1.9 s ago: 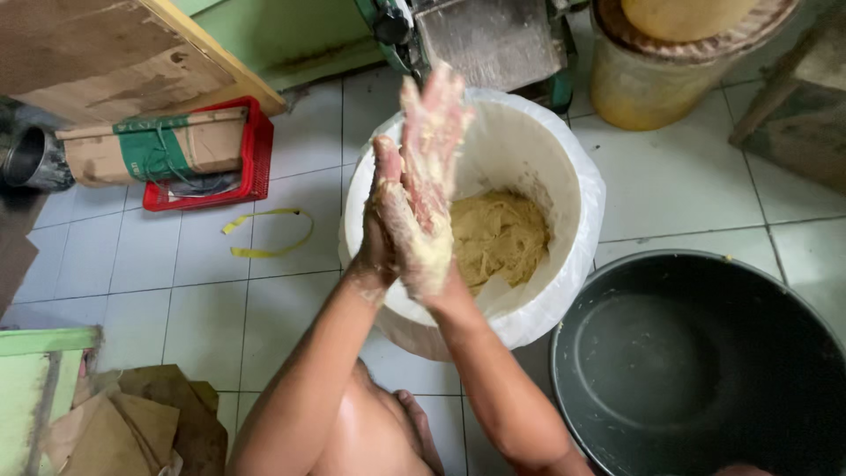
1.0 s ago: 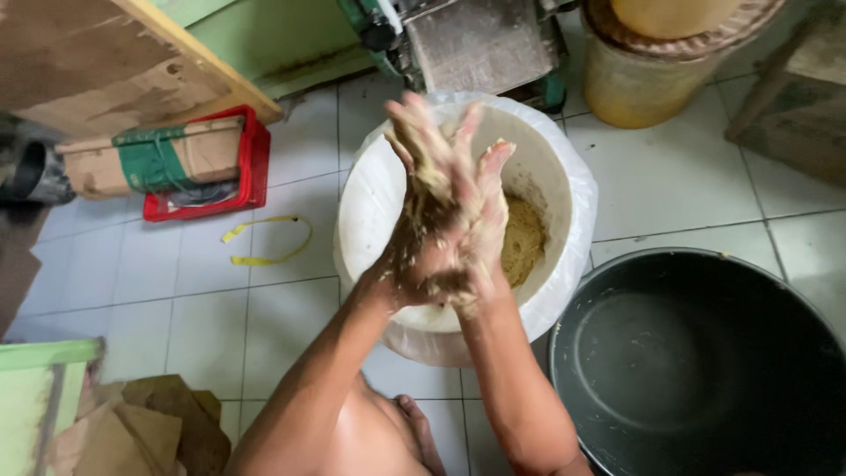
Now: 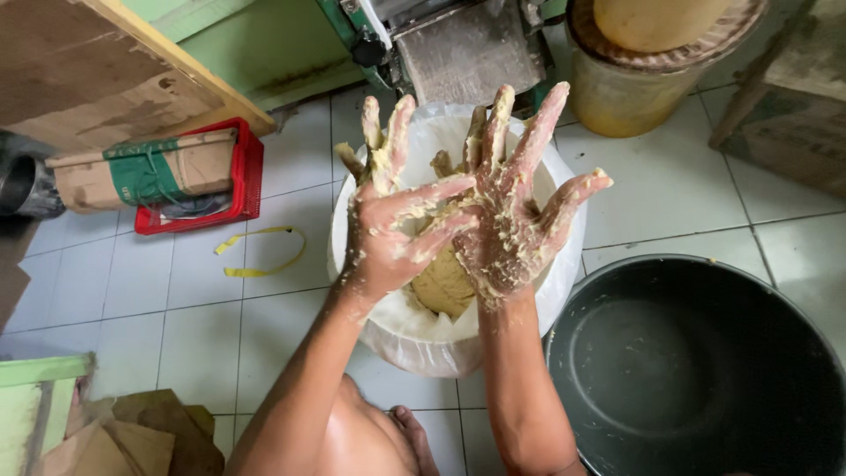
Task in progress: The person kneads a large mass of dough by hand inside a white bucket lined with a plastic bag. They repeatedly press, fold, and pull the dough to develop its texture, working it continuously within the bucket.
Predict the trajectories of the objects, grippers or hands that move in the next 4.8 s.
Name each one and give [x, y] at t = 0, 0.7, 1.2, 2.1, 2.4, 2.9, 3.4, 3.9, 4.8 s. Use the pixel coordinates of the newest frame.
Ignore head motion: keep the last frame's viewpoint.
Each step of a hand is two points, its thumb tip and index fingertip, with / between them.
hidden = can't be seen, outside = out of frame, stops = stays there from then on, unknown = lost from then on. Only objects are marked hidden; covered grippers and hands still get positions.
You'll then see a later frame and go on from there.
sticky yellow dough scraps: [476, 212] [461, 200] [462, 203] [419, 170] [422, 185] [440, 200] [432, 197] [441, 213] hidden
left hand: [470, 221]/[468, 179] [441, 196]/[444, 170] [461, 219]/[465, 191] [437, 193]/[419, 148] [441, 206]/[429, 166] [437, 225]/[428, 174] [434, 195]/[404, 145] [382, 154]/[347, 105] [409, 150]/[382, 85]
right hand: [618, 187]/[564, 99] [658, 206]/[617, 104] [520, 249]/[565, 127] [447, 157]/[412, 129] [451, 170]/[427, 181] [484, 145]/[441, 176] [451, 183]/[425, 182] [449, 220]/[445, 205] [351, 180]/[369, 142]

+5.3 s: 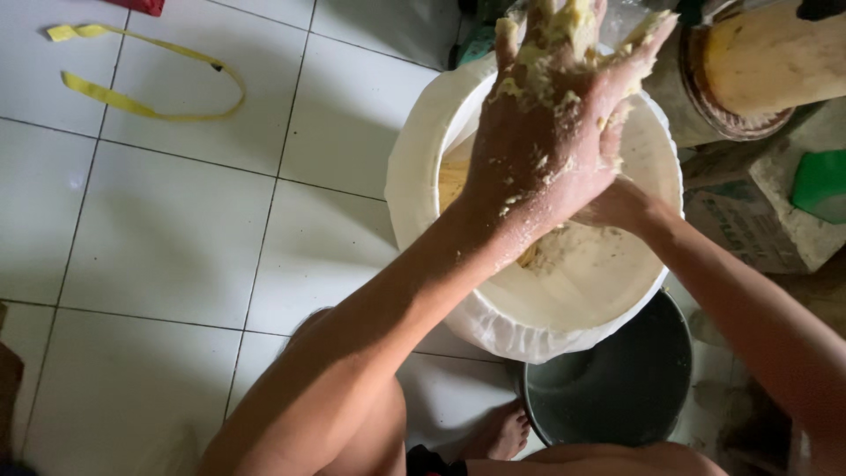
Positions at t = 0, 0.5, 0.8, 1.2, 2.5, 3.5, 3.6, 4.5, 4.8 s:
sticky yellow dough scraps: hidden hidden outside outside [715, 150] [824, 78] [819, 93] [670, 180] [608, 174]
left hand: [608, 108]/[662, 11] [563, 147]/[565, 141] [762, 159]/[728, 106] [822, 47]/[825, 21] [802, 98]/[790, 13] outside [814, 76]/outside outside outside
right hand: [522, 176]/[526, 128] [778, 144]/[776, 122] outside [784, 174]/[806, 93] [724, 180]/[698, 142] [768, 119]/[773, 91] [775, 131]/[797, 92] [646, 208]/[688, 176] [595, 221]/[654, 175]

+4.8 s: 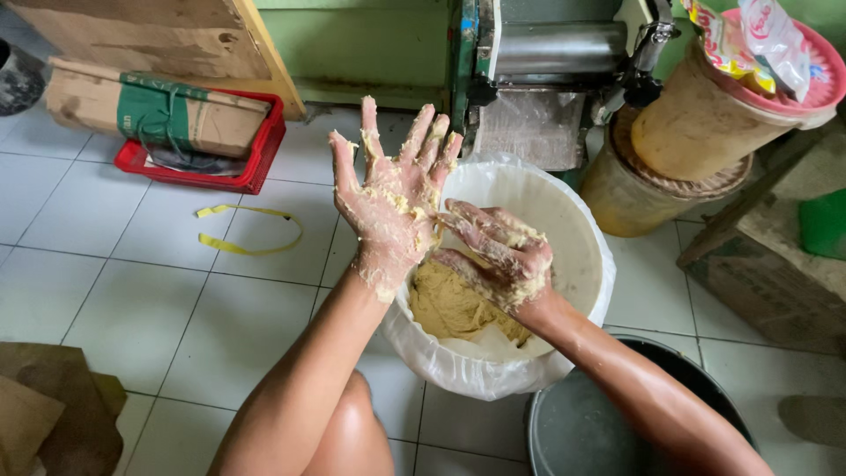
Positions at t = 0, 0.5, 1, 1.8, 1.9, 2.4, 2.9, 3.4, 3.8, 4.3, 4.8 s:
sticky yellow dough scraps: [439, 225] [453, 217] [438, 221] [424, 223] [432, 231] [440, 243] [440, 246] [453, 246] [453, 228] [444, 214] [443, 234]
left hand: [330, 136]/[368, 94] [337, 131]/[403, 78] [332, 133]/[407, 76] [327, 126]/[422, 70] [325, 129]/[419, 69] [323, 134]/[425, 80] [333, 134]/[435, 77] [319, 138]/[415, 78] [305, 137]/[363, 66] [331, 148]/[329, 60] [407, 188]/[388, 73]
right hand: [444, 254]/[451, 219] [469, 231]/[467, 196] [465, 247]/[440, 211] [480, 221]/[435, 213] [483, 224]/[433, 221] [488, 214]/[437, 212] [477, 246]/[443, 226] [483, 219]/[444, 214] [442, 212]/[442, 177] [434, 279]/[414, 213] [455, 294]/[437, 225]

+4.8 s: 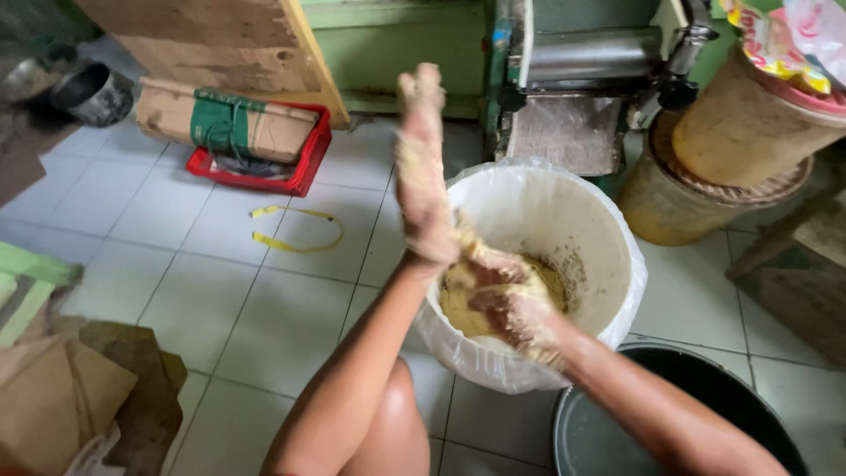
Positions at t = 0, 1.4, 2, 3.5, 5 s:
sticky yellow dough scraps: [464, 238] [491, 273] [478, 259] [517, 229] [498, 189]
left hand: [426, 193]/[411, 89] [493, 257]/[432, 137] [490, 261]/[488, 164] [503, 222]/[524, 226] [482, 192]/[491, 174]
right hand: [477, 297]/[460, 230] [454, 300]/[456, 288] [490, 286]/[475, 257] [539, 253]/[508, 229] [550, 238]/[518, 177]

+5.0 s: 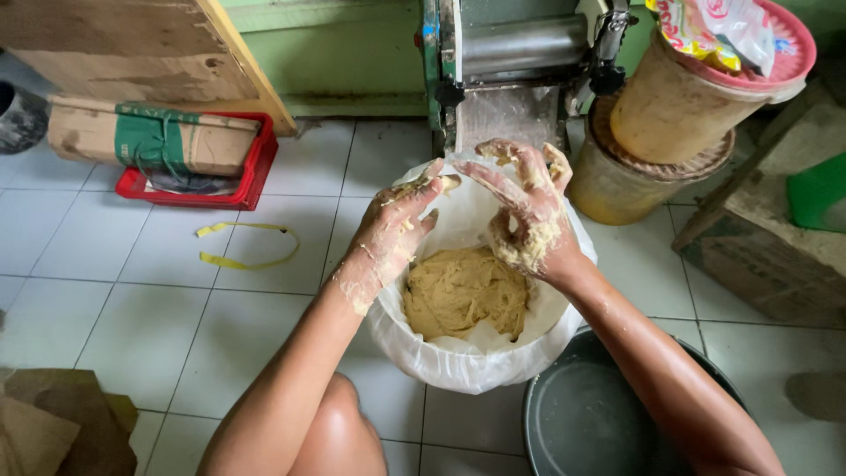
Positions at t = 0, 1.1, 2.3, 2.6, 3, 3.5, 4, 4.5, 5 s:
sticky yellow dough scraps: [449, 181] [459, 192] [501, 200] [494, 212] hidden hidden hidden hidden [557, 243]
left hand: [433, 185]/[444, 165] [452, 212]/[434, 146] [460, 213]/[456, 203] [459, 218]/[459, 202] [480, 227]/[486, 202] [462, 223]/[470, 197] [471, 213]/[467, 173] [406, 170]/[398, 122] [550, 256]/[569, 234]
right hand: [505, 227]/[467, 168] [484, 223]/[478, 168] [488, 204]/[490, 193] [472, 228]/[473, 208] [456, 263]/[459, 250] [456, 255]/[464, 248] [477, 192]/[468, 202] [555, 127]/[481, 94] [729, 55]/outside

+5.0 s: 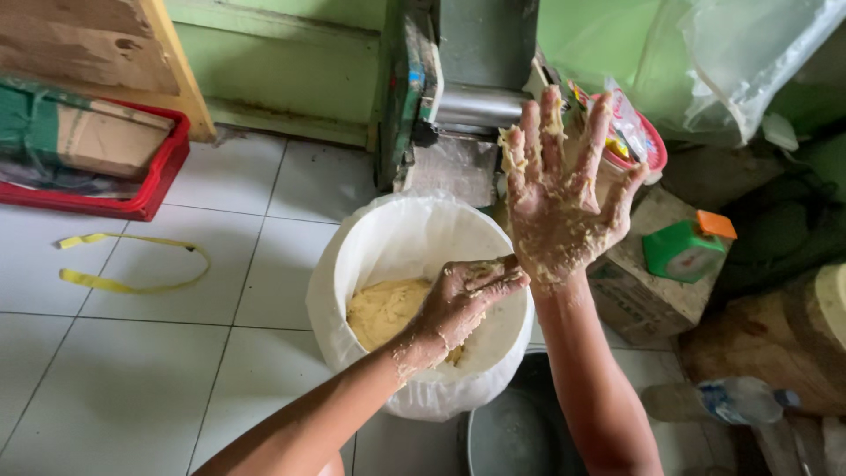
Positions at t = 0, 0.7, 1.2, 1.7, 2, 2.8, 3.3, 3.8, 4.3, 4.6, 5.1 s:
sticky yellow dough scraps: [518, 275] [527, 282] [520, 274] [512, 269] [505, 269] [481, 250] [471, 233] [447, 216] [440, 219] [446, 228] [393, 229]
left hand: [517, 284]/[524, 269] [525, 283]/[528, 280] [515, 278]/[518, 277] [512, 276]/[514, 269] [507, 277]/[508, 272] [473, 263]/[477, 266] [462, 254]/[459, 240] [462, 236]/[459, 213] [446, 234]/[447, 237] [443, 261]/[447, 223] [398, 236]/[403, 234]
right hand: [652, 166]/[609, 96] [624, 152]/[588, 107] [629, 159]/[600, 97] [627, 165]/[598, 103] [627, 173]/[594, 104] [608, 216]/[579, 128] [582, 228]/[582, 142] [453, 199]/[433, 145] [538, 233]/[561, 148] [545, 220]/[546, 140] [466, 263]/[486, 191]

